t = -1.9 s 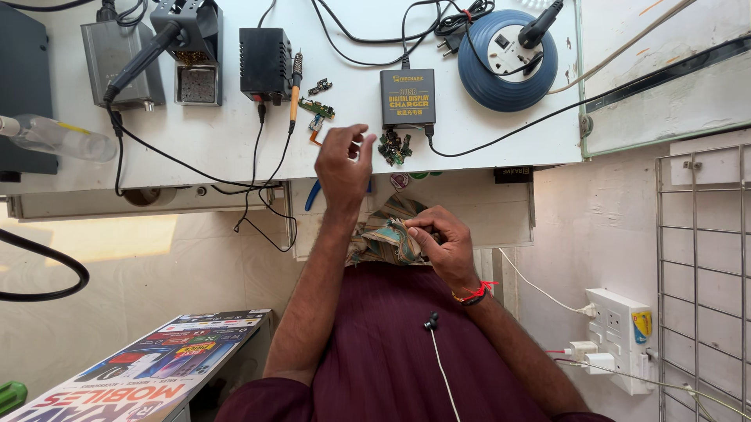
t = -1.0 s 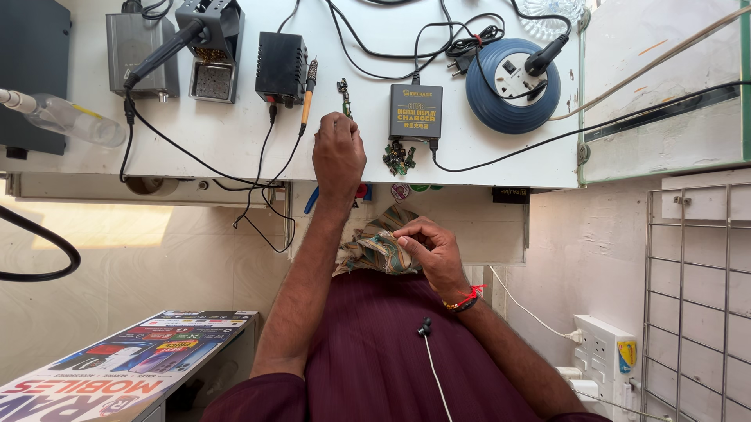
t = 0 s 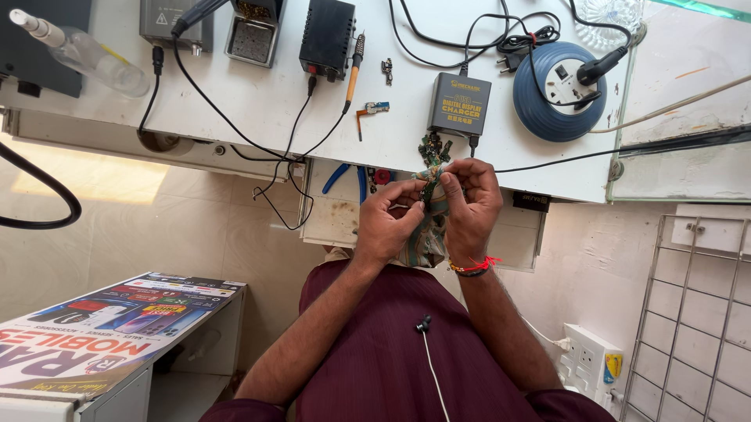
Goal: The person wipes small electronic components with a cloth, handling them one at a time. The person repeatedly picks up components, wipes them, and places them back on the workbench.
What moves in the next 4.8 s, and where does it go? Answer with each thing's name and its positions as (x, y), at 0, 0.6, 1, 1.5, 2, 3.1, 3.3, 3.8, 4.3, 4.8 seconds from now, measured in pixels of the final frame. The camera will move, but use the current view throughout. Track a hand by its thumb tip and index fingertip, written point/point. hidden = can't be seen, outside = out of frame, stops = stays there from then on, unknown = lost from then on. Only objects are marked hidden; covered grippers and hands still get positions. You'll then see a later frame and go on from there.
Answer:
striped cloth: (427, 229) (415, 223) (424, 224) (427, 227) (426, 233) (412, 246) (419, 244) (417, 237) (421, 239) (412, 243)
small green circuit board: (426, 191) (413, 182) (424, 180) (439, 181) (431, 192) (422, 204) (428, 202) (420, 195) (428, 197) (411, 194)
left hand: (420, 205)/(423, 185) (408, 193)/(412, 175) (413, 192)/(419, 173) (423, 195)/(428, 181) (417, 207)/(422, 194) (415, 201)/(415, 187) (419, 201)/(419, 188) (413, 182)/(408, 165) (417, 187)/(414, 173) (412, 183)/(408, 173)
right hand: (444, 174)/(453, 164) (420, 178)/(431, 162) (459, 169)/(464, 160) (463, 173)/(471, 160) (440, 184)/(442, 173) (424, 210)/(422, 202) (438, 204)/(441, 207) (428, 204)/(425, 185) (445, 197)/(438, 187) (426, 220)/(419, 215)

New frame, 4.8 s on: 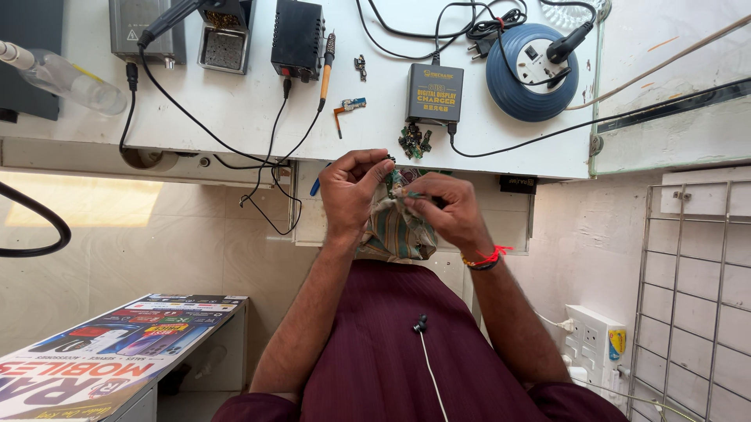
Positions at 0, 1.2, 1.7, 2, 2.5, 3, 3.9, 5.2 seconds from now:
striped cloth: (397, 225) (416, 214) (415, 223) (418, 223) (404, 247) (409, 242) (402, 244) (403, 236)
small green circuit board: (391, 176) (370, 179) (415, 183) (410, 192) (402, 203) stops
left hand: (392, 166)/(387, 156) (366, 162)/(361, 154) (416, 196)/(413, 180) (403, 205)/(405, 179) (397, 204)/(396, 190) (392, 210)/(396, 185) (393, 209)/(397, 201) (394, 207)/(394, 203)
right hand: (409, 202)/(401, 197) (481, 166)/(473, 152) (423, 176)/(417, 172) (432, 173)/(425, 168) (406, 175)/(393, 177) (419, 196)/(421, 187) (396, 204)/(411, 205) (407, 208)/(400, 196)

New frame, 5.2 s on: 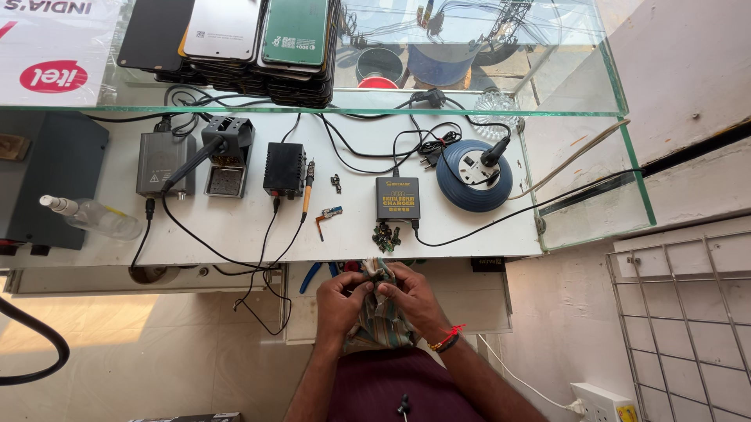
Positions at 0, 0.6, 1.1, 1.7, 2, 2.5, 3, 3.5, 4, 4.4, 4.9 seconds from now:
striped cloth: (380, 312) (377, 310) (371, 299) (363, 300) (356, 301) (345, 297) (342, 298) (332, 299) (333, 306) (325, 297) (345, 293)
small green circuit board: (375, 281) (367, 277) (353, 270) (346, 266) (350, 272) (343, 266) (338, 267) (324, 264) (323, 270) (329, 271) (341, 258)
left hand: (371, 285)/(371, 282) (362, 281)/(361, 274) (347, 272)/(347, 268) (335, 264)/(339, 265) (346, 266)/(348, 266) (332, 261)/(337, 264) (327, 259)/(331, 262) (316, 257)/(317, 264) (312, 259)/(314, 267) (319, 257)/(316, 253) (348, 262)/(335, 236)
right hand: (381, 286)/(375, 275) (374, 277)/(369, 264) (382, 257)/(380, 247) (373, 264)/(373, 253) (363, 263)/(357, 258) (354, 272)/(356, 253) (347, 271)/(360, 273) (332, 273)/(337, 269) (334, 279)/(337, 279) (345, 276)/(334, 256) (359, 265)/(348, 241)

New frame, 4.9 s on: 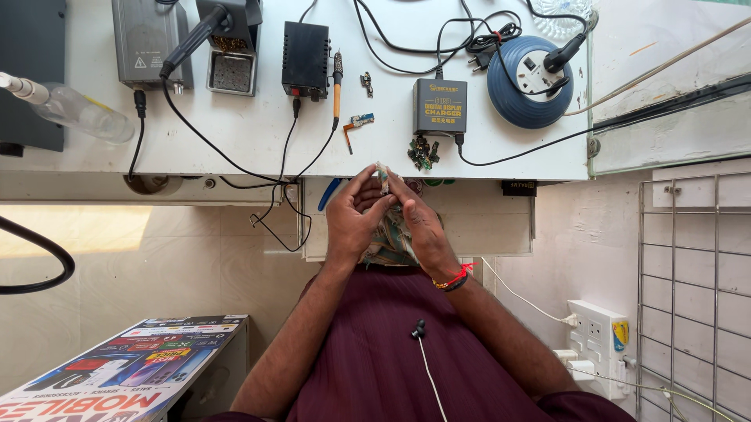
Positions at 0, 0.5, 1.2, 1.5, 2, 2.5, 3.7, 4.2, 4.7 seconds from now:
striped cloth: (390, 232) (412, 237) (421, 231) (424, 227) stops
small green circuit board: (386, 193) (426, 190) (417, 195) (419, 193) (423, 191) (426, 189) hidden hidden hidden
left hand: (393, 198)/(376, 167) (421, 200)/(415, 184) (434, 203)/(411, 183) (436, 208)/(419, 185) (437, 207)/(421, 179) (435, 200)/(420, 178) (424, 200)/(417, 180) (428, 199)/(421, 187) (437, 200)/(420, 183)
right hand: (412, 203)/(393, 174) (433, 201)/(402, 196) (456, 224)/(423, 188) (467, 206)/(424, 180) (470, 202)/(429, 177) (466, 204)/(430, 175) (446, 203)/(423, 176) (465, 192)/(430, 165) (447, 197)/(423, 178)

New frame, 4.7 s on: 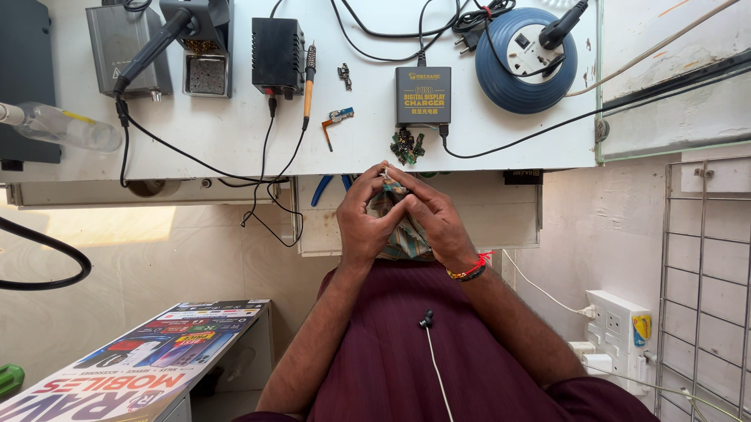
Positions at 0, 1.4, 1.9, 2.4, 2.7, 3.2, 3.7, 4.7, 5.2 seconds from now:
striped cloth: (401, 230) (391, 233) (386, 235) stops
left hand: (409, 198)/(392, 180) (367, 193)/(377, 177) (370, 207)/(379, 179) (374, 212)/(368, 199) (380, 213)/(371, 202) (377, 214)/(372, 202) (372, 218)/(367, 201) stops
right hand: (416, 196)/(395, 175) (392, 200)/(386, 190) (391, 204)/(379, 186) (394, 205)/(379, 189) (399, 205)/(384, 188) (403, 207)/(384, 189) (395, 207)/(379, 188) (396, 209)/(381, 179) (389, 220)/(375, 188)

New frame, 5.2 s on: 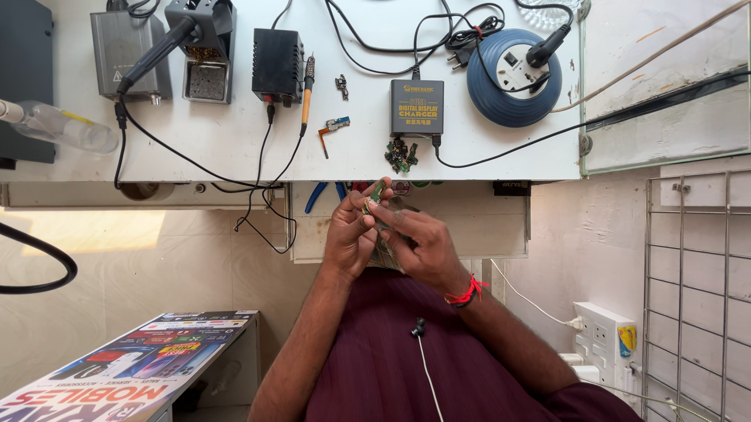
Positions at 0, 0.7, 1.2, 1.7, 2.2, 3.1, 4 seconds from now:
striped cloth: (387, 246) (394, 254) (399, 263) (398, 267) (396, 268) (395, 257) (414, 239)
small green circuit board: (374, 196) (383, 204) (392, 215) (394, 218) (389, 228) (386, 218) (379, 214)
left hand: (371, 220)/(365, 207) (381, 221)/(370, 214) (394, 232)/(387, 224) (393, 234)/(386, 226) (394, 235)/(381, 226) (395, 238)/(383, 195) (376, 240)/(368, 205)
right hand: (388, 226)/(376, 196) (388, 239)/(376, 208) (400, 236)/(397, 200) (401, 253)/(391, 222) (409, 237)/(391, 209) (401, 227)/(396, 213) (464, 206)/(459, 201)

